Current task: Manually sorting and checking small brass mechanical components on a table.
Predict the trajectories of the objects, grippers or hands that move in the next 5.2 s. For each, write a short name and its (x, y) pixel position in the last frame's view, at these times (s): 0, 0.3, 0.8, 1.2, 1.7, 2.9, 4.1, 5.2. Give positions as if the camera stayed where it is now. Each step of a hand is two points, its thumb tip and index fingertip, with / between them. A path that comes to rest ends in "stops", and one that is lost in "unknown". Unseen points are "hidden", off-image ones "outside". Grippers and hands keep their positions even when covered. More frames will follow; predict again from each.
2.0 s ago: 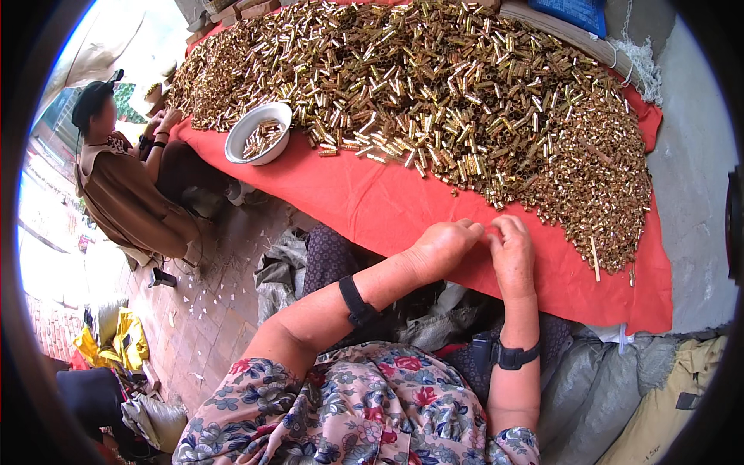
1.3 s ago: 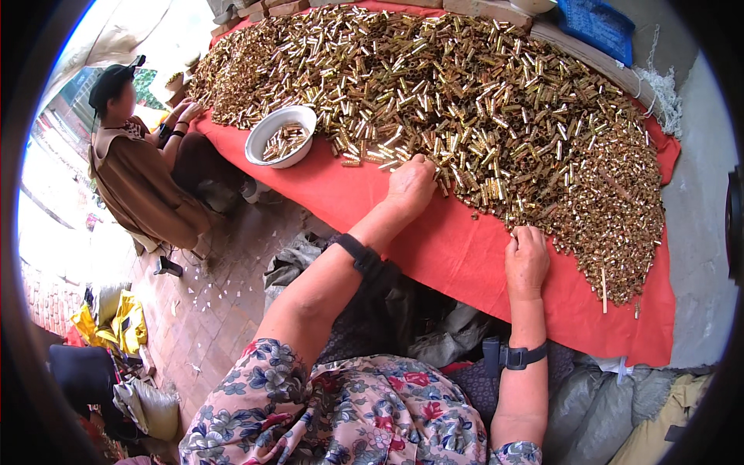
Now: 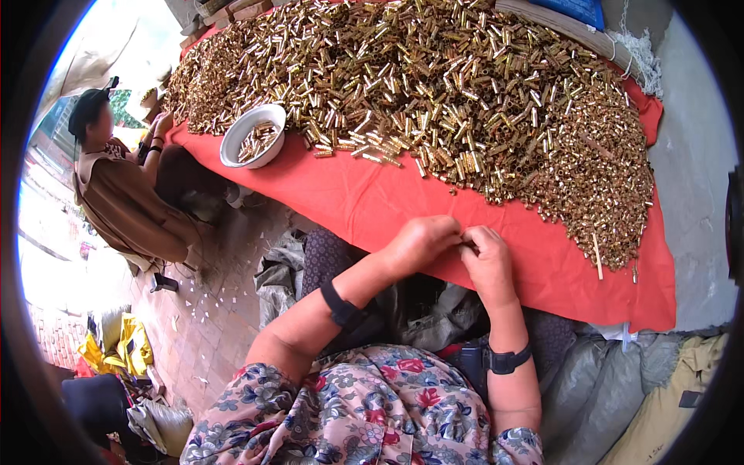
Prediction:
brass tube: hidden hidden hidden (426, 199) (446, 226) hidden hidden hidden
left hand: (454, 235)/(459, 228) (463, 239)/(466, 231) (415, 170)/(420, 169) (442, 204)/(445, 193) (437, 215)/(439, 212) (459, 277)/(462, 261) (436, 211)/(441, 212) (439, 223)/(444, 220)
right hand: (467, 243)/(467, 237) (498, 215)/(501, 197) (502, 206)/(502, 200) (467, 231)/(469, 223) (458, 238)/(461, 231) (492, 209)/(497, 191) (461, 236)/(464, 230) (471, 239)/(476, 236)

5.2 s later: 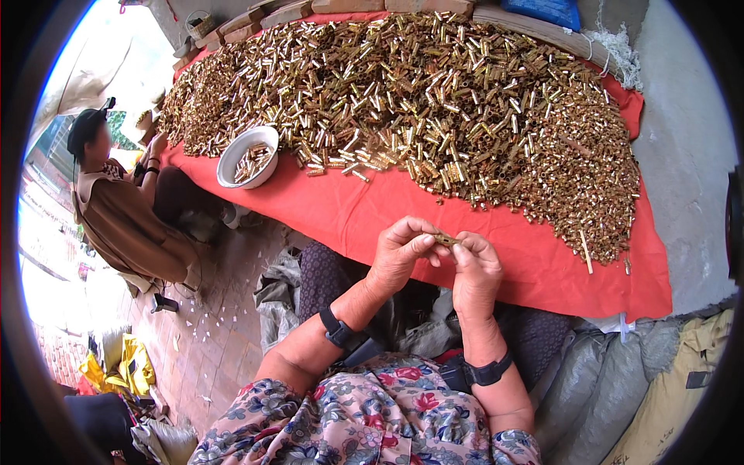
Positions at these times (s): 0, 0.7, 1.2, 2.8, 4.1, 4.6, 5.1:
left hand: (426, 235)/(431, 231) (437, 233)/(441, 232) (438, 190)/(436, 177) (426, 178)/(423, 149) (471, 226)/(477, 217) (487, 229)/(490, 223) (447, 223)/(451, 212)
right hand: (459, 248)/(463, 244) (466, 247)/(468, 243) (515, 226)/(526, 209) (448, 174)/(460, 147) (526, 238)/(532, 228) (519, 238)/(523, 231) (496, 245)/(497, 244)

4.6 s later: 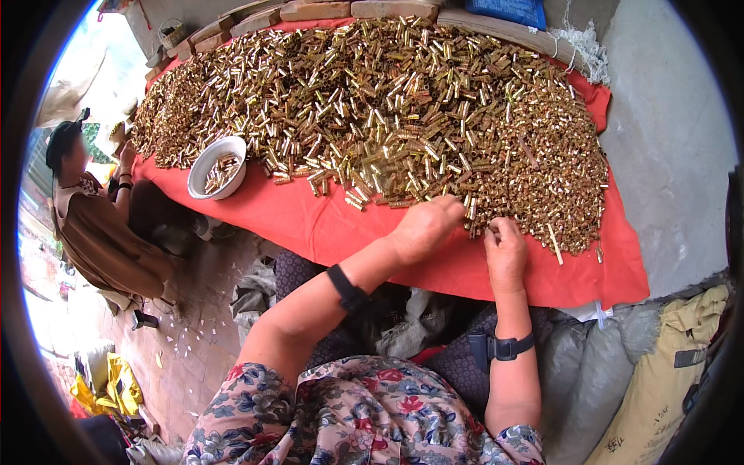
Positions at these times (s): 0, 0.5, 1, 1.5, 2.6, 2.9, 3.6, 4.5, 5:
pair of brass tubes: hidden hidden hidden hidden hidden (435, 241) (418, 233) (424, 251) (425, 255)
left hand: (452, 226)/(456, 220) (412, 223)/(416, 211) (408, 225)/(410, 224) (409, 228)/(412, 232) (428, 218)/(427, 208) (430, 248)/(432, 243) (411, 226)/(411, 225) (413, 240)/(414, 241) (415, 247)/(415, 246)
right hand: (487, 233)/(490, 226) (464, 241)/(464, 240) (435, 242)/(438, 235) (432, 247)/(436, 244) (484, 238)/(487, 233) (447, 244)/(448, 238) (489, 233)/(491, 228) (441, 254)/(443, 249) (440, 255)/(442, 252)

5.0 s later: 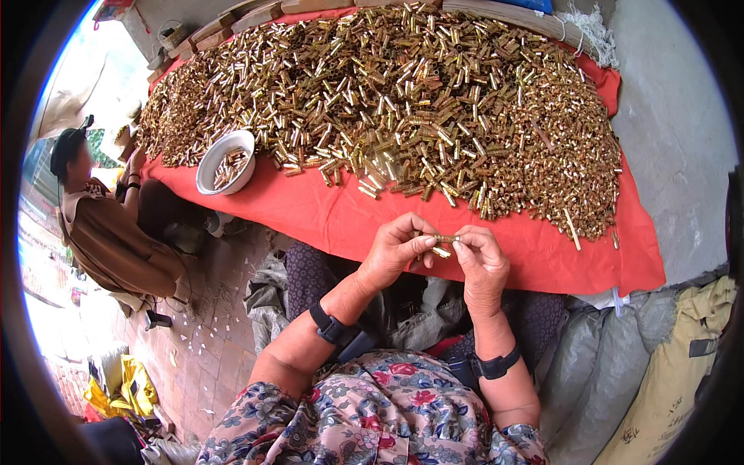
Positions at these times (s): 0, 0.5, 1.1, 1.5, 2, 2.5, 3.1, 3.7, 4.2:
pair of brass tubes: (442, 244) (439, 241) (426, 229) (424, 227) (431, 234) (433, 240) hidden hidden hidden
brass tube: hidden hidden hidden hidden hidden hidden hidden (436, 215) (441, 236)
left hand: (431, 236)/(431, 235) (429, 231)/(428, 230) (420, 224)/(417, 220) (417, 223)/(415, 219) (423, 229)/(420, 225) (424, 236)/(421, 230) (442, 209)/(449, 199) (431, 222)/(435, 212) (432, 240)/(433, 233)
right hand: (458, 244)/(460, 241) (457, 245)/(453, 238) (509, 218)/(512, 214) (506, 227)/(507, 220) (447, 246)/(450, 242) (443, 254)/(448, 250) (496, 219)/(502, 202) (487, 226)/(489, 221) (453, 243)/(454, 233)

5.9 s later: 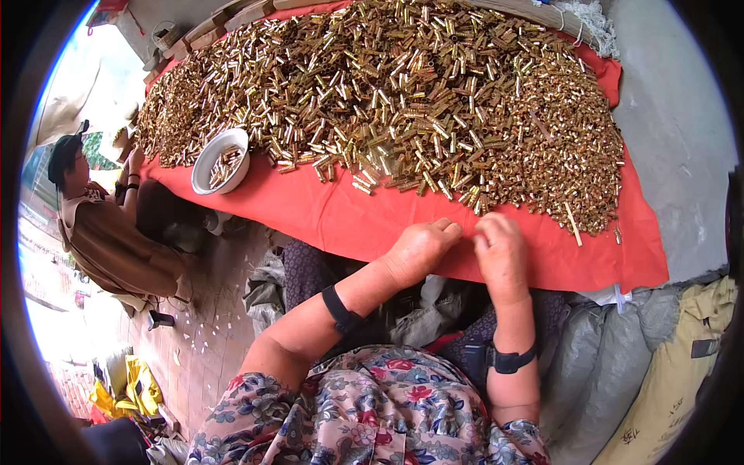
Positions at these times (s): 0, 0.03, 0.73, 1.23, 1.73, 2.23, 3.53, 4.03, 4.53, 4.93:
brass tube: hidden hidden hidden (437, 214) (444, 226) (445, 231) hidden hidden hidden hidden
brass tube: hidden hidden hidden (463, 207) (463, 207) (463, 207) (460, 207) (441, 221) (442, 230) (442, 231)
left hand: (454, 240)/(453, 233) (456, 243)/(454, 235) (474, 204)/(475, 190) (435, 202)/(431, 207) (434, 213)/(432, 218) (433, 221)/(428, 224) (450, 212)/(454, 204) (439, 225)/(437, 220) (436, 234)/(436, 228) (435, 236)/(435, 231)
right hand: (479, 233)/(483, 225) (488, 228)/(492, 219) (499, 208)/(498, 201) (467, 225)/(465, 220) (456, 234)/(459, 230) (458, 239)/(462, 236) (502, 209)/(507, 206) (472, 225)/(473, 220) (460, 232)/(463, 228) (457, 236)/(461, 234)

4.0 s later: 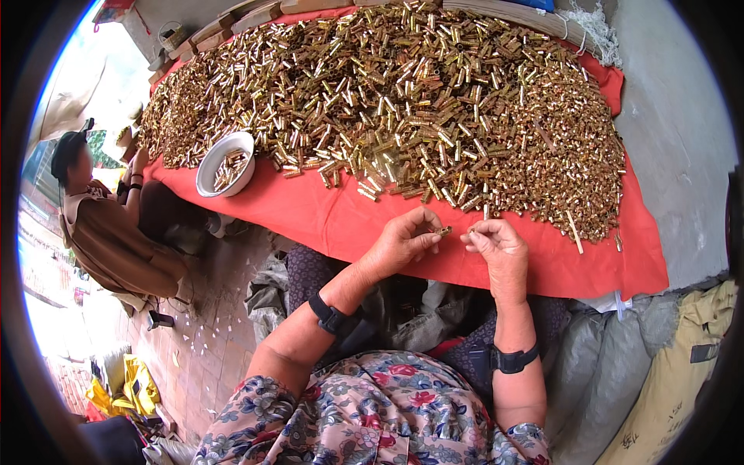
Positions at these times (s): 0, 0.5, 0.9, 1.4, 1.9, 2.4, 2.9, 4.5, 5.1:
brass tube: (486, 212) (486, 212) (486, 212) (486, 212) (487, 213) (468, 215) (470, 223) (430, 227) (433, 234)
left hand: (440, 236)/(439, 230) (438, 244)/(438, 238) (437, 246)/(437, 241) (438, 265)/(437, 254) (469, 205)/(466, 204) (430, 206)/(435, 201) (266, 159)/(263, 154) (424, 225)/(427, 221) (425, 232)/(429, 226)
right hand: (474, 235)/(474, 230) (462, 242)/(464, 239) (459, 246)/(462, 244) (483, 239)/(491, 235) (487, 223)/(496, 219) (471, 226)/(472, 219) (476, 233)/(477, 227) (477, 233)/(481, 227) (451, 242)/(454, 233)

